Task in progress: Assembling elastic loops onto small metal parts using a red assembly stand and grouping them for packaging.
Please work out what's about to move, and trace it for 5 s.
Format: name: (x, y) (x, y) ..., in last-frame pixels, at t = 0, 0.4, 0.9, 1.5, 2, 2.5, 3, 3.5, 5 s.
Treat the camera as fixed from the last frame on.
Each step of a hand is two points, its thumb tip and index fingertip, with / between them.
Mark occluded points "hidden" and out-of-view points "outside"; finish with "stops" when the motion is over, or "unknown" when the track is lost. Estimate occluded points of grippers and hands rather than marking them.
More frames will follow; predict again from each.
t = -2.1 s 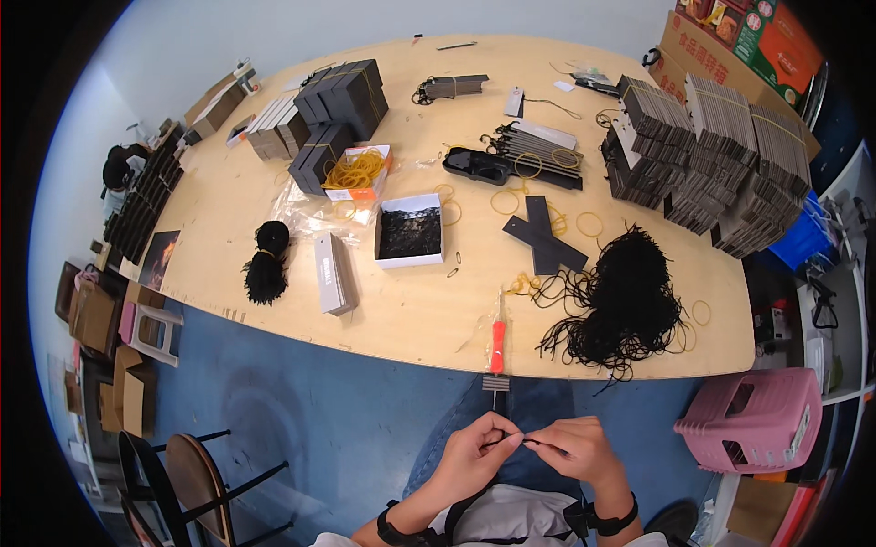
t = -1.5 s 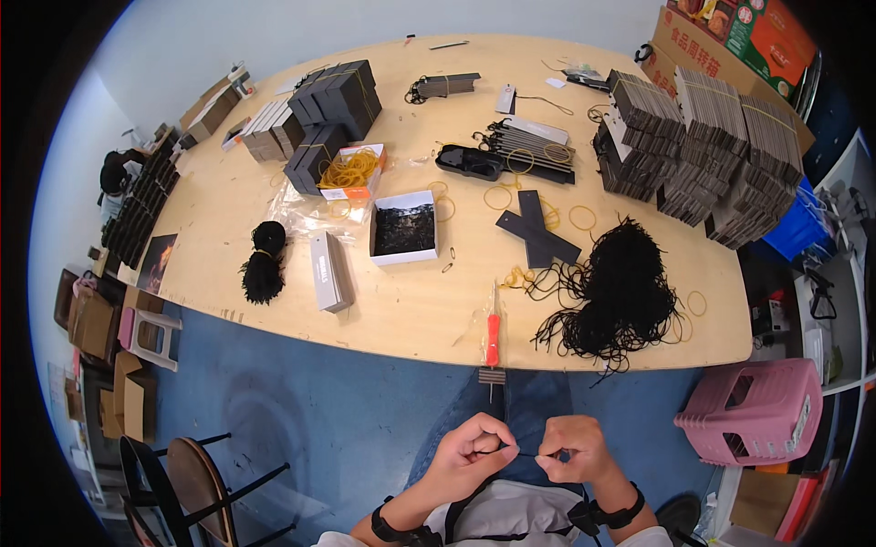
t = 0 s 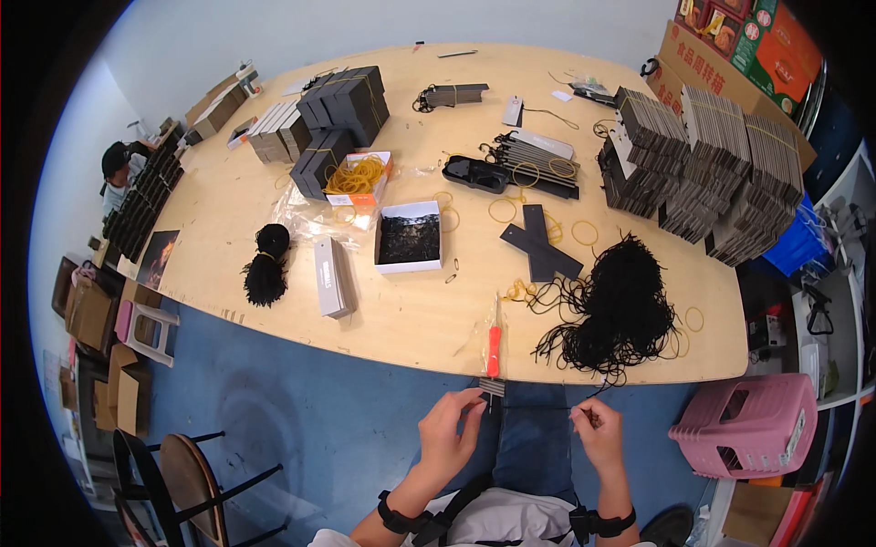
black cord loop: (534, 408) (529, 410) (520, 413) (525, 412) (525, 413) (525, 418) (515, 421) (505, 442) (487, 389)
grey hang tag: (493, 394) (493, 394) (493, 394) (492, 393) (496, 411) (499, 422) (496, 428) (500, 439) (542, 440)
left hand: (480, 405)/(477, 393) (478, 400)/(483, 395) (471, 394)/(472, 388) (478, 396)/(479, 389) (473, 393)/(477, 386) (480, 415)/(480, 409) (480, 413)/(480, 412) (490, 433)/(488, 433) (475, 357)/(466, 353)
right hand: (573, 410)/(573, 417) (558, 417)/(558, 423) (549, 418)/(549, 423) (546, 418)/(546, 424) (549, 417)/(548, 424) (554, 414)/(547, 420) (547, 416)/(538, 420) (512, 446)/(518, 440) (517, 463)/(510, 428)

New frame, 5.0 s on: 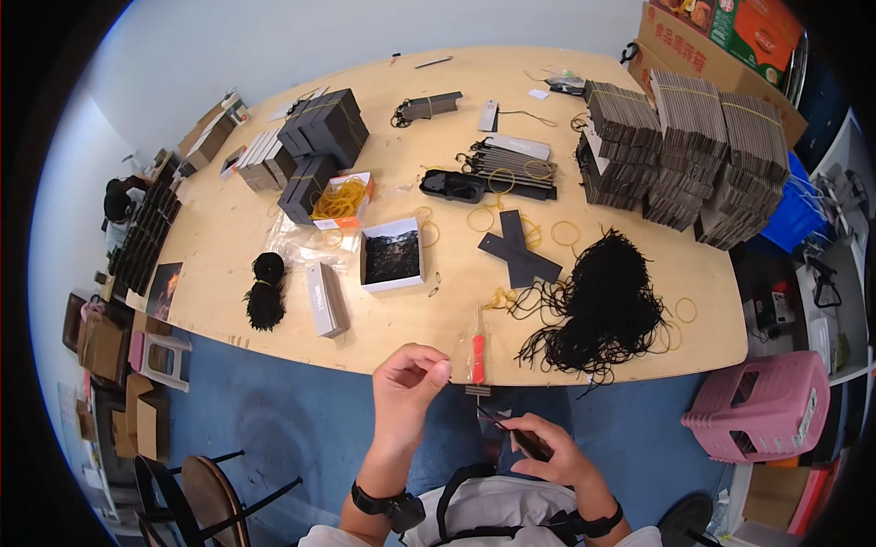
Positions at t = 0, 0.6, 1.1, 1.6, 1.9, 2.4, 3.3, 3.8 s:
black cord loop: (468, 397) (674, 289) (701, 274) stops
grey hang tag: (530, 442) (698, 314) (711, 322) (712, 333) stops
left hand: (454, 367)/(446, 364) (450, 324)/(445, 318) (591, 481)/(584, 455) outside/(614, 512) outside/(605, 526) (594, 538)/(594, 510) (555, 502)/(564, 486) (567, 498)/(571, 480)
right hand: (508, 464)/(499, 431) (691, 332)/(702, 317) (694, 352)/(705, 341) outside outside unknown

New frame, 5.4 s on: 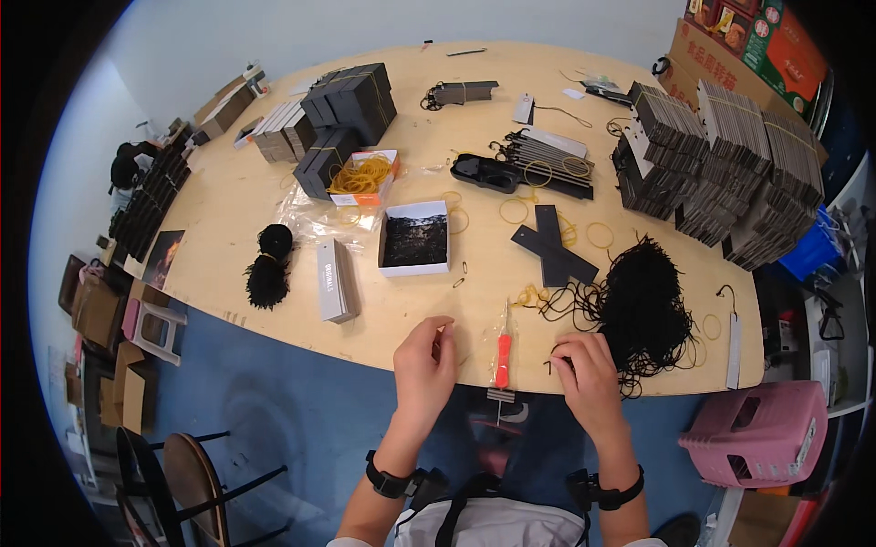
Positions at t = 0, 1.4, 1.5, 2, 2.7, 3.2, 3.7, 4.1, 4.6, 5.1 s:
black cord loop: hidden (563, 348) (564, 348) (564, 322) (581, 286) (620, 351) (545, 392) (542, 398) (533, 402) (494, 376)
small black safety pin: (458, 283) (463, 279) (465, 284) (474, 292) (468, 287) (495, 337) hidden hidden hidden hidden
left hand: (446, 329)/(448, 324) (478, 304)/(466, 304) (474, 299)/(465, 300) (466, 298)/(466, 296) (463, 293)/(463, 291) (484, 334)/(485, 329) (527, 398)/(526, 380) (531, 405)/(531, 385) (530, 411)/(528, 405) (428, 358)/(437, 357)
right hand: (556, 359)/(562, 354) (572, 348)/(568, 338) (574, 346)/(569, 337) (563, 328)/(567, 321) (589, 287)/(591, 285) (624, 363)/(629, 346) (555, 407)/(564, 391) (550, 402)/(553, 389) (538, 407)/(539, 398) (571, 396)/(569, 390)

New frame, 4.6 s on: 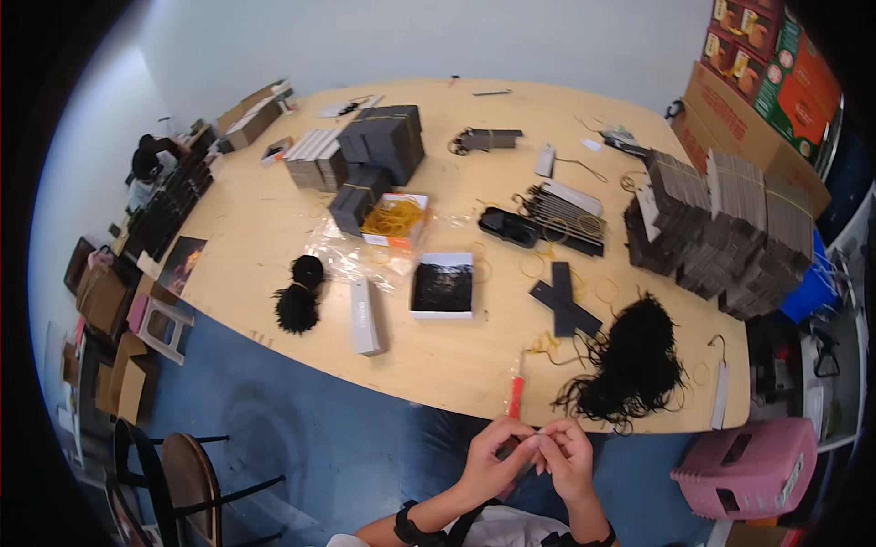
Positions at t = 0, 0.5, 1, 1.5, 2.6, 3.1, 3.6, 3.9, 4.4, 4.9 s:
black cord loop: (538, 435) (506, 411) (571, 449) (556, 448) (546, 466) (543, 461) (546, 465) (546, 469) (543, 485) (541, 470)
left hand: (535, 442)/(534, 437) (449, 393)/(456, 392) (552, 488)/(556, 490) (545, 454)/(551, 459) (536, 472)/(542, 466) (534, 462)/(539, 459) (536, 470)/(542, 463) (537, 474)/(545, 468) (538, 492)/(543, 491) (534, 472)/(534, 471)
right hand: (542, 439)/(543, 432) (571, 431)/(570, 426) (591, 413)/(592, 411) (556, 467)/(566, 464) (551, 464)/(555, 452) (550, 460)/(551, 457) (550, 463)/(550, 458) (551, 467)/(552, 462) (546, 486)/(546, 479) (546, 466)/(548, 464)

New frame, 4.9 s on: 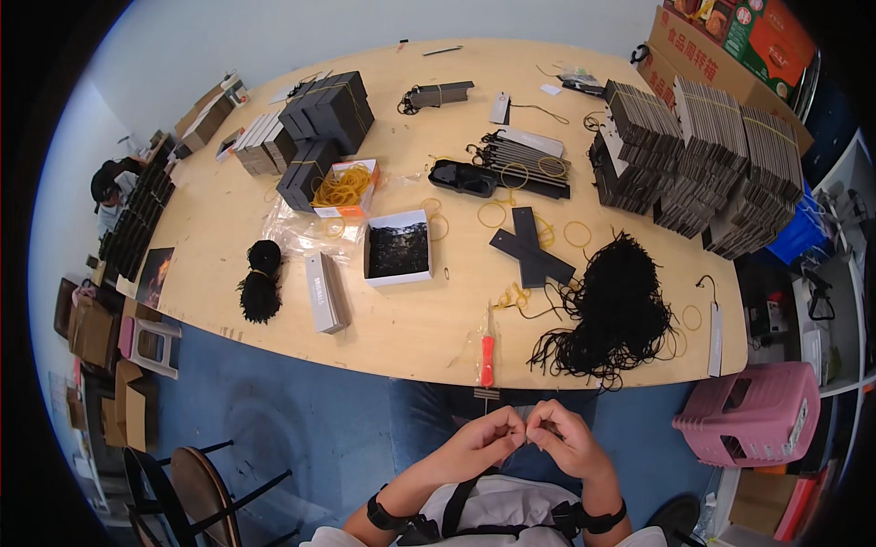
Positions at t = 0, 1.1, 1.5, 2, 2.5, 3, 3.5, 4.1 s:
black cord loop: (526, 436) hidden hidden hidden (543, 442) (533, 446) (523, 436) (521, 428)
left hand: (519, 439)/(518, 438) (582, 543)/(601, 534) (569, 535)/(583, 525) (590, 529)/(607, 522) (540, 449)/(543, 442) (526, 447)/(531, 448) (515, 433)/(520, 437) (502, 433)/(504, 433)
right hand: (530, 431)/(532, 429) (713, 533)/(761, 441) (691, 496)/(757, 375) (700, 521)/(803, 324) (551, 439)/(544, 428) (535, 445)/(535, 439) (531, 434)/(532, 430) (532, 422)/(536, 420)

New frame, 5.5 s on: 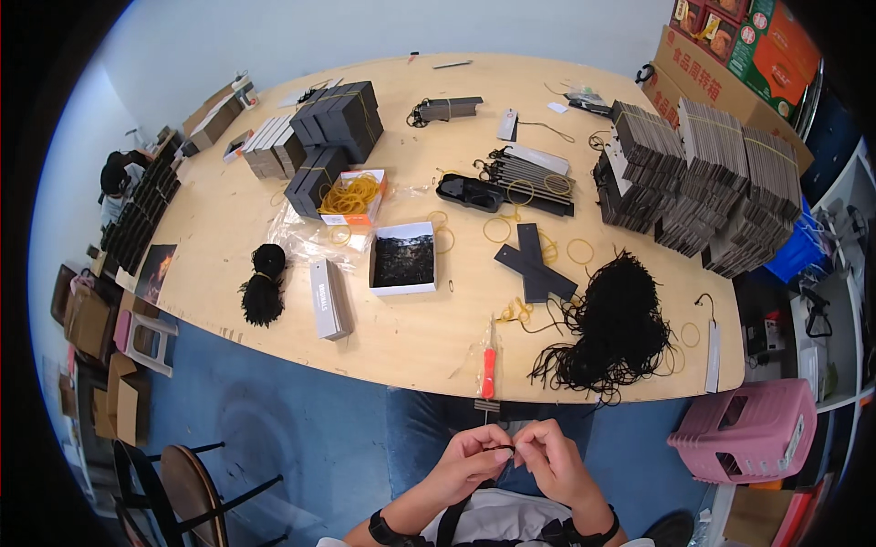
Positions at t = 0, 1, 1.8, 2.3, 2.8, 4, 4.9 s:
black cord loop: (504, 447) (495, 447) (500, 434) (509, 432) (513, 435) (505, 464) (520, 435)
left hand: (502, 452)/(504, 451) (499, 450)/(504, 444) (503, 438)/(501, 430) (500, 435)/(505, 430) (505, 433)/(506, 429) (496, 455)/(484, 445) (477, 438)/(477, 422)
right hand: (520, 446)/(521, 441) (516, 457)/(518, 446) (518, 435)/(522, 431) (518, 439)/(518, 428) (525, 438)/(523, 431) (522, 469)/(525, 466) (560, 438)/(565, 436)

